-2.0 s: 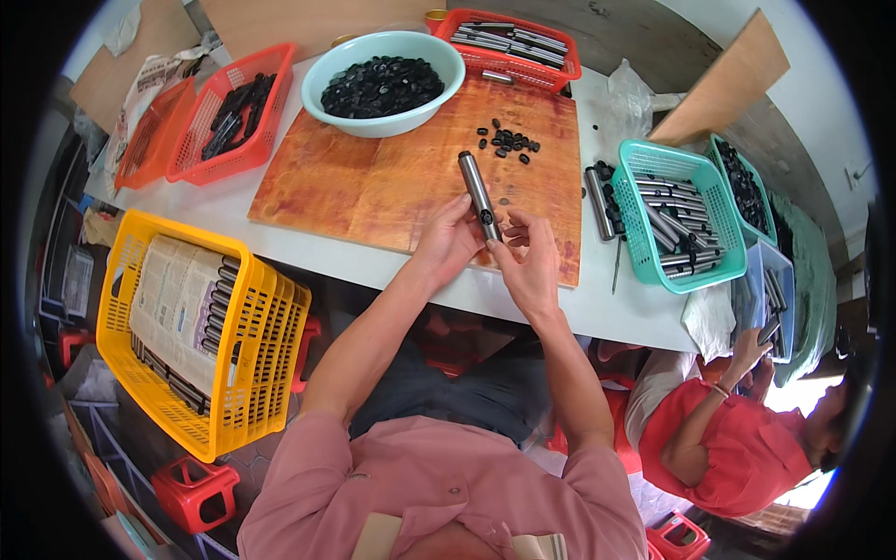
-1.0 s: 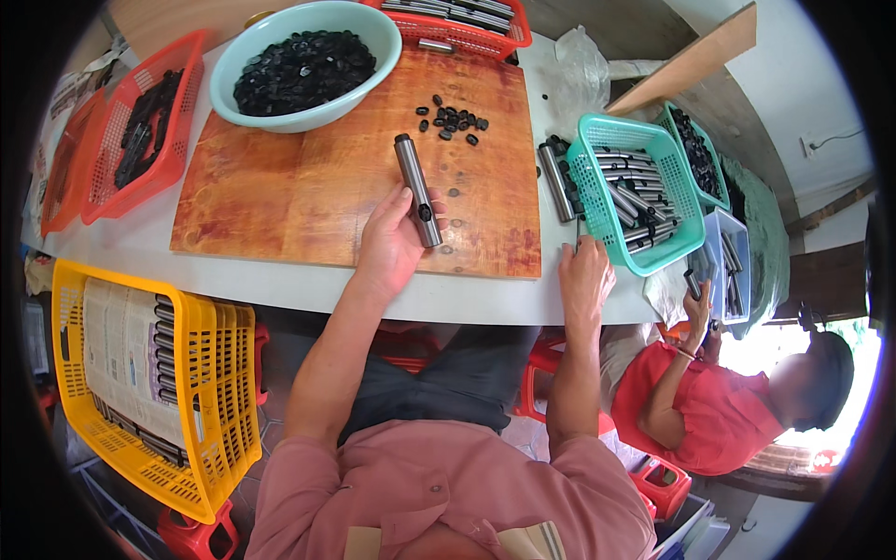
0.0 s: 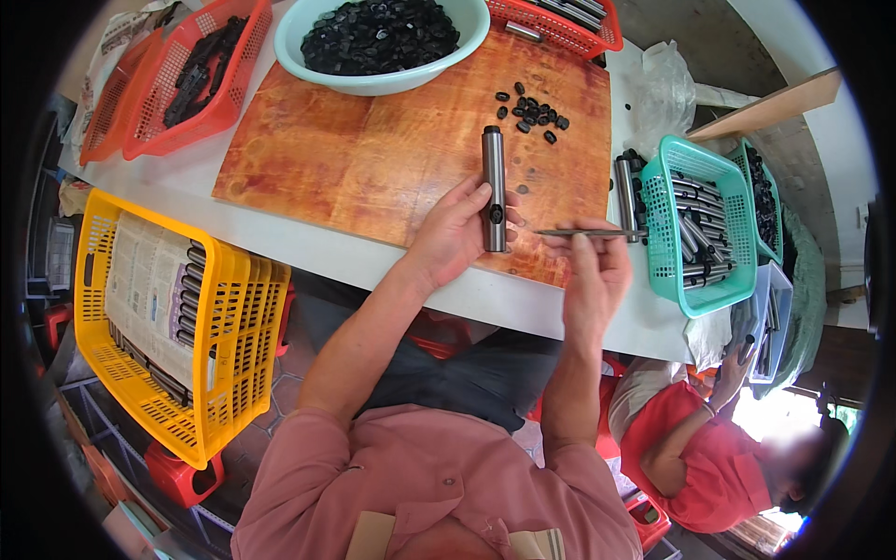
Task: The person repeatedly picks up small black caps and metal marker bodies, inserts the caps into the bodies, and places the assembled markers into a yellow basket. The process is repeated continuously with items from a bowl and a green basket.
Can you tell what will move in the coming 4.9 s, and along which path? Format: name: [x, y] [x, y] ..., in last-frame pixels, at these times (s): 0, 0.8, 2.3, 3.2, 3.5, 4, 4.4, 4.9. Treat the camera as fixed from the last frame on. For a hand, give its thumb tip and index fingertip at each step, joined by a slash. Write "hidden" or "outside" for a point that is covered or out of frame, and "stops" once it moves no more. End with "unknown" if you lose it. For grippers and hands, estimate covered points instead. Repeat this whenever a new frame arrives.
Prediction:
thin metal pick tool: [588, 232] [546, 239] [553, 225] [551, 231] [554, 223] [549, 232] [550, 228] [632, 234]
right hand: [580, 237]/[579, 221] [534, 231]/[527, 223] [562, 217]/[540, 213] [548, 221]/[533, 217] [556, 216]/[538, 215] [542, 223]/[529, 218] [549, 220]/[531, 217] [620, 244]/[623, 247]

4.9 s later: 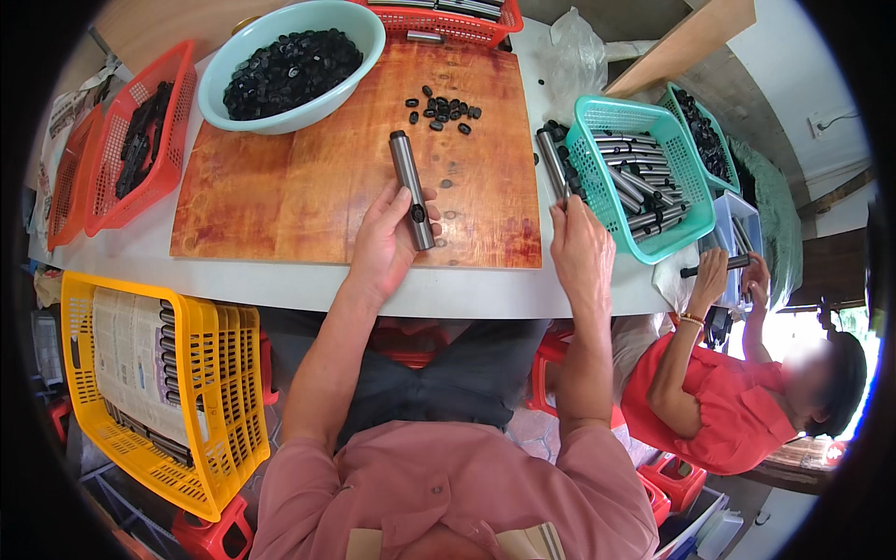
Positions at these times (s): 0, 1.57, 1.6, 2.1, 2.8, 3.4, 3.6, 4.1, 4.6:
silver marker body with black end: [412, 190] [413, 190] [411, 189] [409, 189] [406, 189] [441, 226] [429, 202] [416, 195] [416, 198]
thin metal pick tool: [566, 200] [574, 226] stops
small black oval cap: [463, 129] hidden hidden [464, 158] [454, 148] [465, 140] [469, 137] [431, 165] [427, 170]
left hand: [403, 188]/[418, 172] [405, 189]/[417, 175] [405, 190]/[415, 175] [405, 195]/[407, 181] [419, 197]/[399, 179] [438, 224]/[440, 201] [428, 197]/[440, 184] [415, 181]/[433, 181] [418, 174]/[430, 186]
right hand: [557, 213]/[561, 216] [466, 158]/[469, 148] [466, 158]/[469, 147] [465, 166]/[463, 152] [459, 145]/[452, 142] [453, 149]/[453, 143] [465, 143]/[462, 133] [445, 176]/[438, 151] [439, 181]/[432, 158]

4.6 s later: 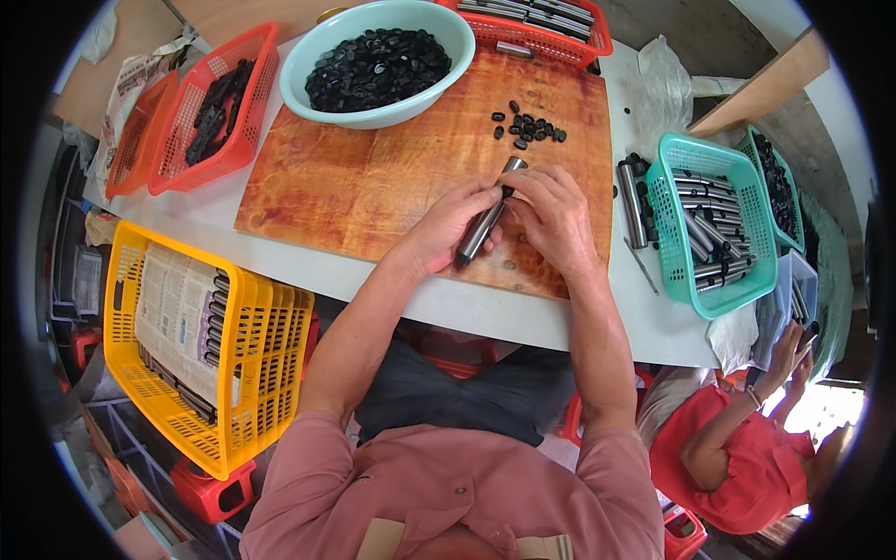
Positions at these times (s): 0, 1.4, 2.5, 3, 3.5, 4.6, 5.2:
silver marker body with black end: [490, 214] [483, 229] [483, 234] stops
small black oval cap: [505, 190] hidden hidden hidden hidden [501, 217] [500, 215]
left hand: [495, 190]/[505, 203] [499, 191]/[511, 217] [496, 195]/[511, 222] [494, 202]/[498, 228] [495, 210]/[502, 223] [499, 231]/[514, 219] [499, 215]/[509, 227]
right hand: [515, 200]/[511, 177] [513, 186]/[509, 169] [511, 188]/[505, 170] [507, 191]/[500, 172] [509, 196]/[500, 182] [513, 218]/[506, 205] [510, 221]/[505, 204]

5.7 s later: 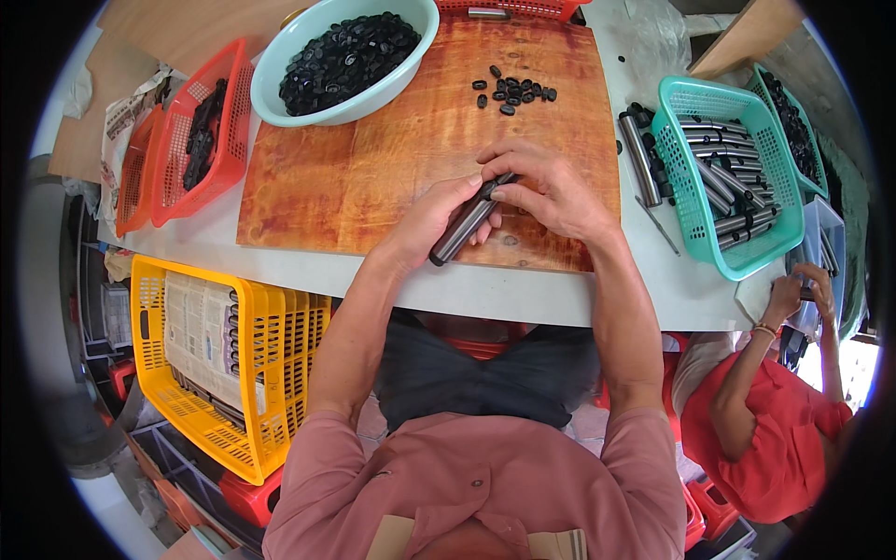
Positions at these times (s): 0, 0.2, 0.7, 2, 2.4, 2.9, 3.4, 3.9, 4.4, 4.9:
silver marker body with black end: [470, 218] [468, 219] [468, 222] [467, 224] [471, 225] [466, 223] [472, 223] [466, 190] stops
small black oval cap: [491, 188] [490, 187] hidden hidden hidden hidden hidden hidden [506, 147] [503, 152]
left hand: [478, 179]/[494, 209] [473, 174]/[496, 203] [482, 176]/[498, 206] [481, 188]/[498, 209] [484, 197]/[501, 206] [478, 191]/[495, 206] [488, 201]/[502, 196] [485, 195]/[469, 147] [468, 189]/[473, 150] [470, 191]/[479, 155]
right hand: [500, 193]/[489, 175] [500, 195]/[487, 178] [507, 195]/[491, 175] [502, 182]/[489, 167] [505, 186]/[490, 168] [497, 185]/[487, 168] [507, 179]/[492, 161] [479, 178]/[489, 157] [503, 156]/[509, 140] [507, 164]/[504, 142]

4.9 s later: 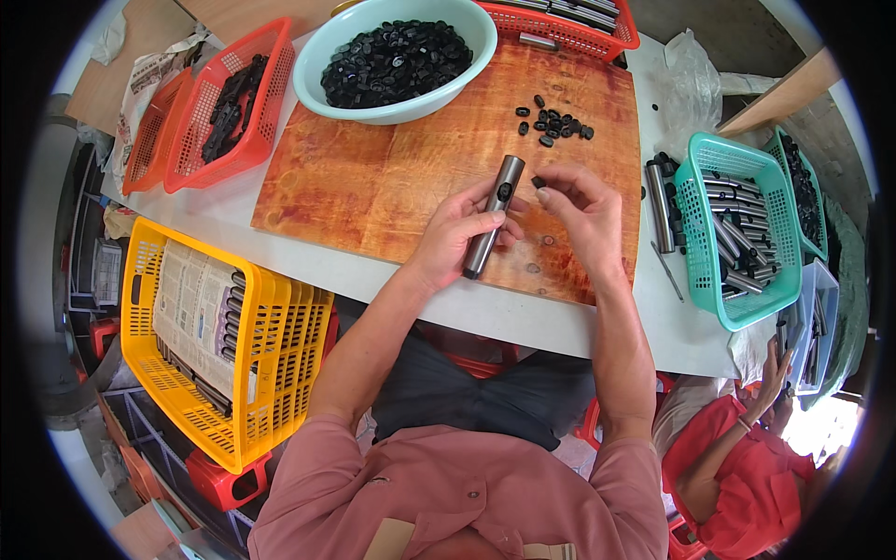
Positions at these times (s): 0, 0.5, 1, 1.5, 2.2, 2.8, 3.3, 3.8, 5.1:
silver marker body with black end: [494, 217] [497, 226] [492, 241] [492, 235] [498, 243] [499, 220] [514, 222] [515, 227] [527, 245]
small black oval cap: [539, 182] [519, 206] hidden hidden hidden hidden hidden hidden hidden
left hand: [503, 215]/[514, 180] [509, 227]/[527, 194] [514, 223]/[532, 206] [509, 203]/[528, 211] [520, 216]/[533, 215] [518, 232]/[511, 214] [521, 234]/[524, 210] [522, 241]/[517, 221] [528, 258]/[517, 242]
right hand: [541, 194]/[541, 173] [541, 209]/[532, 194] [540, 220]/[521, 201] [548, 200]/[545, 163] [532, 197]/[528, 173] [537, 205]/[533, 175] [550, 217]/[541, 192] [551, 226]/[545, 209] [533, 183]/[541, 187]

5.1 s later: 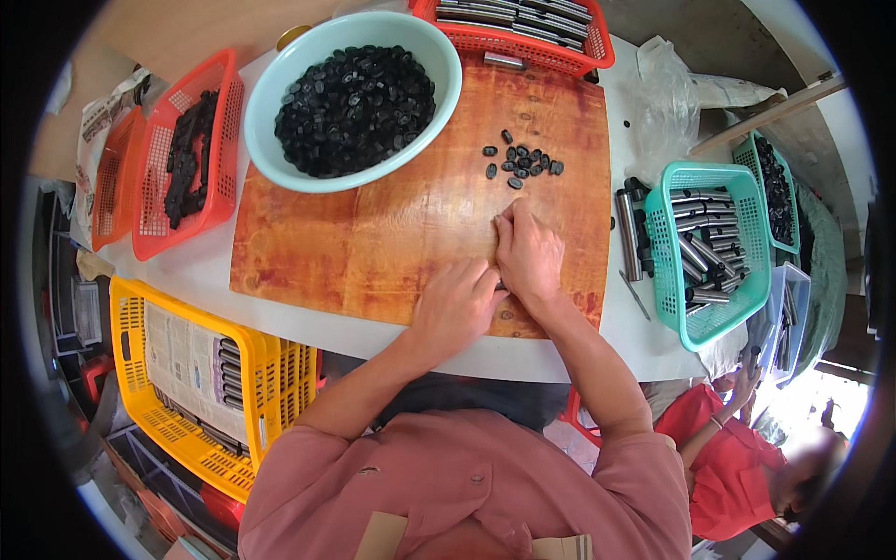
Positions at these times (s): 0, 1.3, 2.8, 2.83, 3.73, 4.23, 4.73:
silver marker body with black end: [500, 284] [245, 421] hidden hidden hidden hidden hidden
silver marker body with black end: [629, 235] [629, 235] [623, 204] [623, 203] [489, 326] [479, 273] [475, 269]
small black oval cap: [514, 182] [514, 182] [514, 182] [514, 182] [514, 182] [512, 178] [514, 219]
left hand: [501, 297]/[490, 286] [254, 426]/[257, 421] [238, 420]/[231, 408] [251, 417]/[246, 406] [477, 322]/[497, 306] [491, 287]/[488, 252] [489, 283]/[484, 242]
right hand: [502, 220]/[510, 223] [535, 179]/[536, 191] [614, 201]/[617, 195] [620, 210]/[623, 205] [509, 331]/[496, 316] [528, 195]/[521, 174] [521, 224]/[518, 206]

